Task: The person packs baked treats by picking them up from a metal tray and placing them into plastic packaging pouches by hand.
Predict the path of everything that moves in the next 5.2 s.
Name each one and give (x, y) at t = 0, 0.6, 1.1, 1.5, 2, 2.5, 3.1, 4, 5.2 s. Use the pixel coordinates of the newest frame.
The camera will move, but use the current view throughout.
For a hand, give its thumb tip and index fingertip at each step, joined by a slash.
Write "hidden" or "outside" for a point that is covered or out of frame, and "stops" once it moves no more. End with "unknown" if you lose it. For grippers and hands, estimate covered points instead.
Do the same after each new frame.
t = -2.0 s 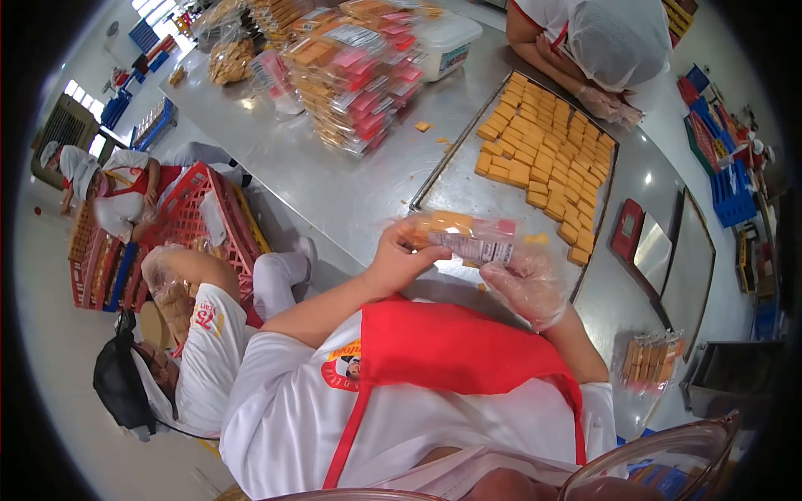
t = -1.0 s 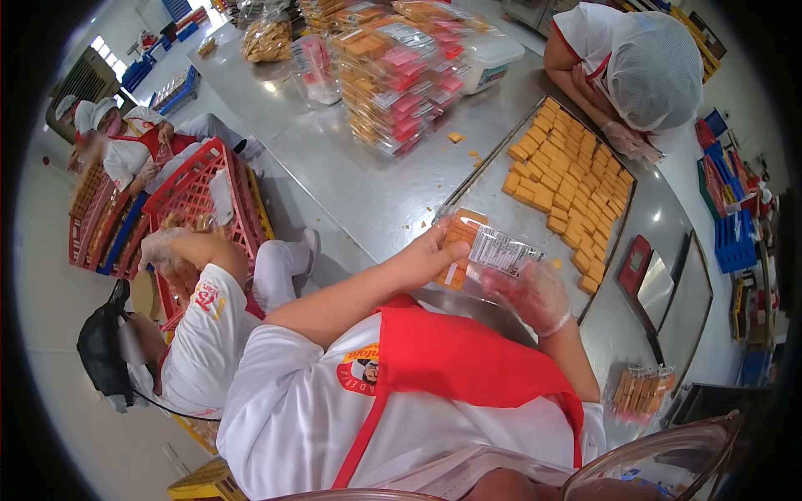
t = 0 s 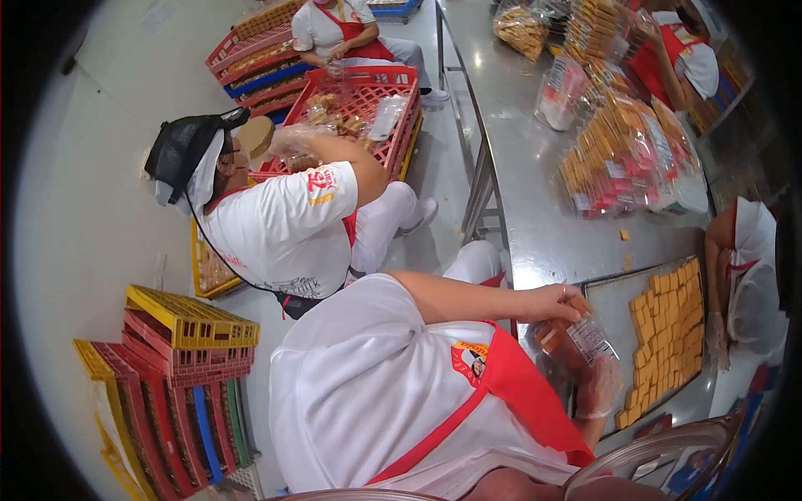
clear printed plastic pouch of biscuits: (574, 336) (569, 346) (569, 336) (563, 309) (560, 306) (568, 316) (574, 323) (438, 132) (593, 322)
golden rectangular biscuit: hidden hidden hidden (618, 385) (612, 384) hidden hidden (603, 366) (617, 365)
left hand: (576, 320)/(581, 315) (575, 327)/(584, 325) (567, 311)/(580, 312) (568, 277)/(581, 294) (563, 275)/(574, 291) (569, 290)/(586, 299) (568, 295)/(582, 293) (369, 113)/(390, 91) (581, 302)/(594, 291)
right hand: (591, 354)/(584, 348) (561, 374)/(577, 341) (578, 382)/(584, 363) (622, 389)/(625, 383) (613, 399)/(619, 392) (612, 385)/(610, 386) (617, 365)/(623, 357) (612, 371)/(617, 364) (614, 374)/(622, 375)

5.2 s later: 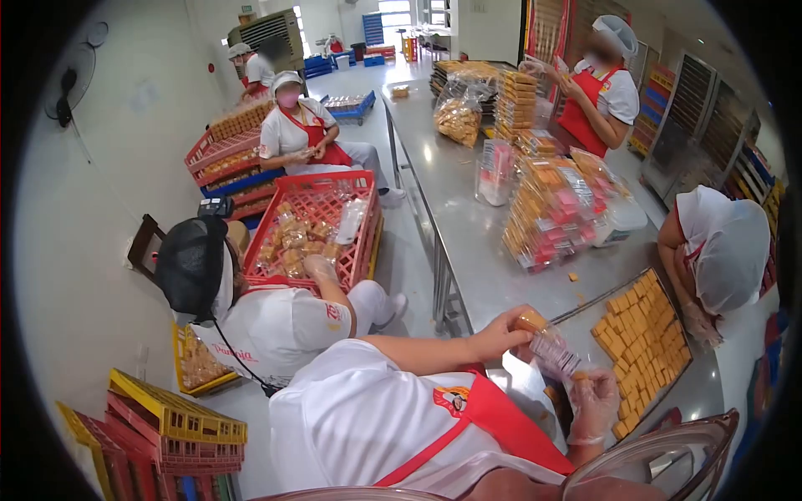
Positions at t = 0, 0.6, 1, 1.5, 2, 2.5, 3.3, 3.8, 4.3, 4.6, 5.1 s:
clear printed plastic pouch of biscuits: (546, 348) (550, 350) (549, 334) (542, 353) (550, 354) (549, 378) (564, 385) stops
golden rectangular biscuit: (580, 374) (597, 371) (580, 375) (588, 379) hidden hidden hidden hidden hidden hidden hidden
left hand: (531, 335)/(540, 324) (533, 341)/(544, 333) (535, 324)/(541, 316) (531, 340)/(545, 333) (535, 332)/(547, 327) (540, 371)/(550, 360) (553, 355)/(560, 357) (558, 355)/(564, 353) (558, 365)/(561, 357) (548, 373)/(557, 356) (545, 379)/(556, 361)
right hand: (580, 383)/(588, 381) (597, 382)/(607, 370) (581, 385)/(581, 377) (589, 384)/(596, 375) (569, 391)/(576, 380) (555, 398)/(549, 384) (563, 399)/(569, 377) (551, 401)/(560, 377) (553, 398)/(561, 369) (558, 397)/(561, 370) (566, 408)/(569, 383)

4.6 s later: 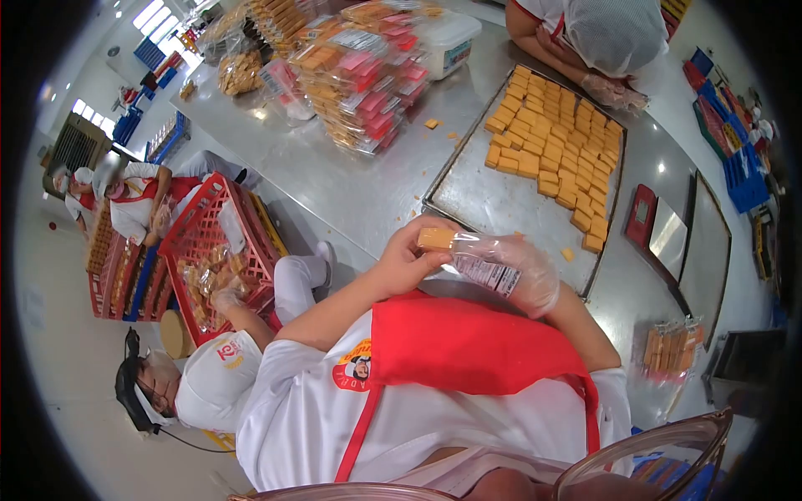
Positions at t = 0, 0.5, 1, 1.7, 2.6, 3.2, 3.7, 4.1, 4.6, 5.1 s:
clear printed plastic pouch of biscuits: (471, 254) (474, 264) (468, 263) (466, 268) (450, 244) (447, 254) (459, 257) (443, 273) (444, 273) (425, 272)
left hand: (448, 257)/(448, 231) (448, 267)/(446, 240) (442, 268)/(445, 240) (448, 275)/(453, 245) (440, 245)/(420, 194) (440, 264)/(439, 217) (135, 490)/outside outside (173, 327)/(160, 304) (409, 284)/(384, 223)
right hand: (476, 281)/(456, 250) (495, 288)/(471, 263) (491, 280)/(469, 272) (478, 259)/(466, 253) (471, 274)/(475, 234) (451, 278)/(442, 242) (486, 264)/(480, 257) (477, 273)/(468, 268) (472, 273)/(465, 266) (452, 279)/(441, 260)

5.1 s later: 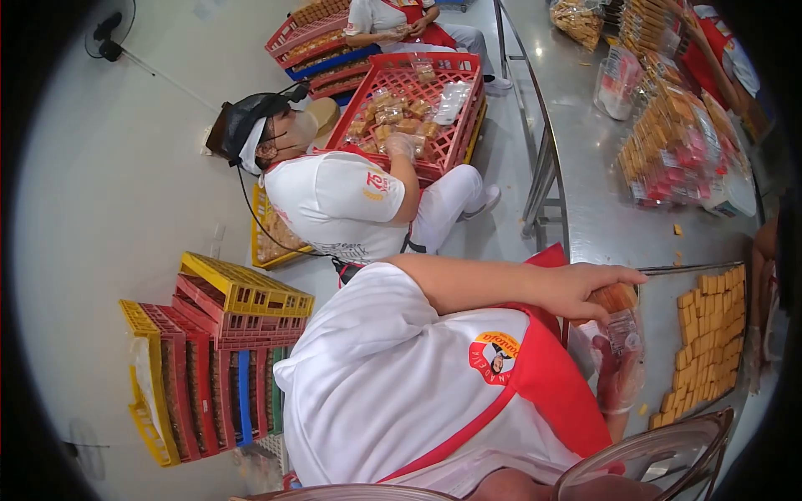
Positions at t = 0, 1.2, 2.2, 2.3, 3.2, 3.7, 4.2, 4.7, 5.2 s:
clear printed plastic pouch of biscuits: (612, 323) (614, 248) (636, 303) (631, 308) (614, 255) (625, 236) (633, 247) (622, 248) (626, 252)
left hand: (601, 319)/(641, 271) (433, 94)/(601, 33) (616, 299)/(628, 249) (610, 314)/(620, 284) (596, 256)/(610, 238) (612, 234)/(634, 197) (620, 226)/(630, 217) (610, 232)/(635, 203) (607, 251)/(640, 219)
right hand: (609, 344)/(620, 326) (634, 260)/(629, 246) (653, 320)/(649, 292) (638, 323)/(642, 291) (635, 254)/(627, 237) (648, 246)/(628, 233) (646, 240)/(635, 238) (652, 254)/(630, 244) (625, 266)/(624, 251)

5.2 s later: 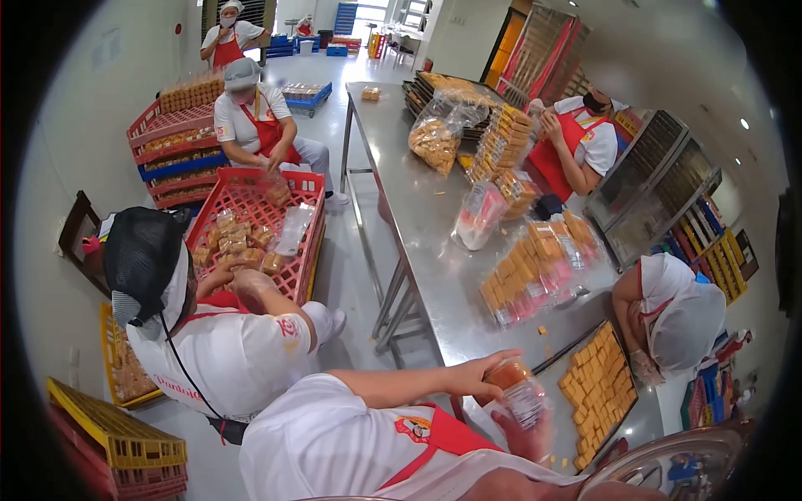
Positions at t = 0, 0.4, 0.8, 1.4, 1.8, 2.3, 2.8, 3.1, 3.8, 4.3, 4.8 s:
clear printed plastic pouch of biscuits: (518, 392) (526, 383) (492, 338) (485, 339) (491, 339) (493, 340) (493, 343) (495, 343) (499, 344) (568, 357) (541, 355)
handful of golden biscuits: hidden hidden (583, 389) (568, 397) (582, 383) (588, 395) (573, 403) (572, 404) (591, 400) (558, 397) (603, 399)
left hand: (501, 396)/(522, 360) (510, 389)/(519, 346) (480, 338)/(492, 332) (474, 337)/(484, 325) (480, 339)/(491, 329) (484, 339)/(493, 333) (482, 341)/(492, 327) (484, 341)/(493, 326) (493, 352)/(474, 317) (552, 369)/(546, 321) (531, 361)/(518, 312)
right hand: (524, 408)/(514, 389) (537, 419)/(536, 391) (598, 423)/(605, 414) (561, 403)/(563, 400) (583, 391)/(582, 388) (580, 405)/(585, 398) (564, 410)/(576, 399) (562, 412)/(579, 400) (583, 411)/(590, 390) (537, 412)/(562, 392) (588, 408)/(609, 388)

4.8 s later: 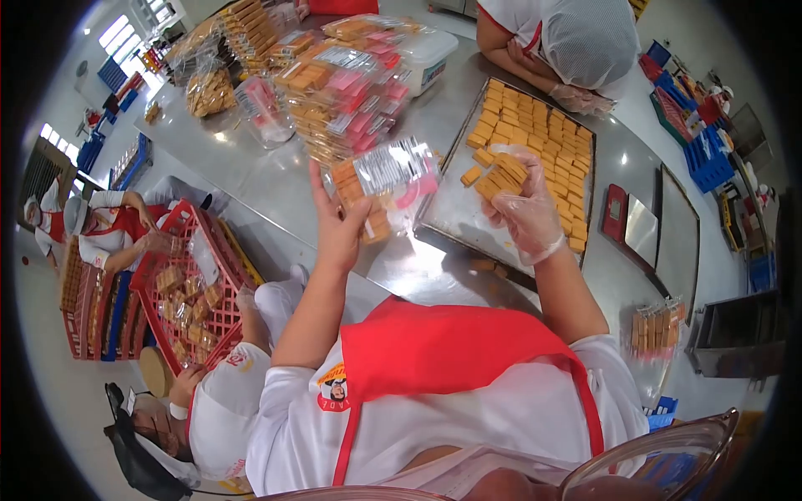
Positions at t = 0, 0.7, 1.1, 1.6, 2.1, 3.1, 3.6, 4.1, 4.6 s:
clear printed plastic pouch of biscuits: (383, 184) (392, 211) (423, 234) (419, 210) (403, 208) (362, 208) (358, 223) (350, 226) (347, 226)
handful of golden biscuits: (501, 179) (454, 230) (447, 254) (407, 209) (390, 225) hidden hidden hidden hidden
handful of golden biscuits: (531, 210) (531, 210) (531, 210) (531, 210) (531, 210) (531, 210) (531, 210) (528, 193) (525, 194)
left hand: (369, 202)/(319, 166) (382, 228)/(314, 178) (394, 239)/(385, 202) (375, 210)/(392, 187) (365, 203)/(385, 183) (338, 219)/(340, 193) (347, 231)/(360, 212) (335, 236)/(349, 212) (335, 236)/(345, 214)
right hand: (495, 200)/(508, 156) (457, 249)/(449, 212) (458, 269)/(439, 247) (416, 246)/(408, 219) (406, 249)/(405, 204) (392, 233)/(377, 216) (423, 258)/(415, 250) (540, 200)/(539, 193) (526, 200)/(530, 200)

